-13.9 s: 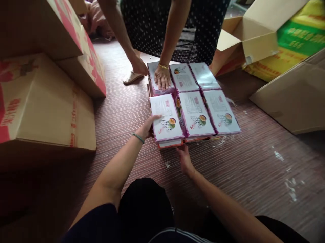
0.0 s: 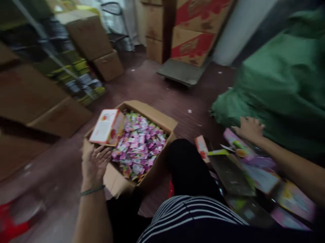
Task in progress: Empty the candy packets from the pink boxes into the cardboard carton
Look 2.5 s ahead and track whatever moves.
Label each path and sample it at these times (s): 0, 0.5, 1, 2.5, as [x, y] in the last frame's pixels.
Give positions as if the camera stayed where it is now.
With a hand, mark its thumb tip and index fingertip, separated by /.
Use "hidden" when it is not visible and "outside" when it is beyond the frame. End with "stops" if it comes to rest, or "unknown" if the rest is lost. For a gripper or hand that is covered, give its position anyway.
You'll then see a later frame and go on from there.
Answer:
orange and white candy box: [107, 127] [100, 132] [94, 135] [108, 153]
left hand: [94, 149]/[103, 147] [83, 163]/[87, 160] [78, 159]/[81, 160] [106, 148]/[109, 144]
right hand: [228, 126]/[230, 122] [111, 136]/[91, 134] [106, 142]/[93, 128] [116, 134]/[121, 140]

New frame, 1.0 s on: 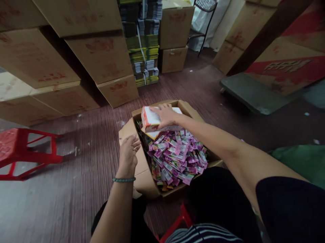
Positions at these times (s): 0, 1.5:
orange and white candy box: [156, 117] [178, 149]
left hand: [136, 133]/[135, 135] [173, 140]/[169, 136]
right hand: [158, 129]/[152, 108] [180, 129]/[175, 135]

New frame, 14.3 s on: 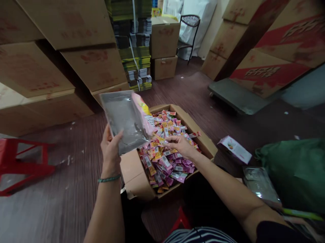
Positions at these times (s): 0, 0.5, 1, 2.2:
pink and yellow candy box with clear tray: [126, 120] [103, 121] [103, 120] hidden
pile of pink and orange candy packets: [165, 138] [165, 142] [164, 140] [190, 141]
left hand: [124, 131]/[116, 124] [107, 130]/[100, 127] [107, 131]/[101, 129] unknown
right hand: [164, 147]/[164, 143] [153, 158]/[151, 147] [149, 180]/[145, 166] [199, 141]/[196, 125]

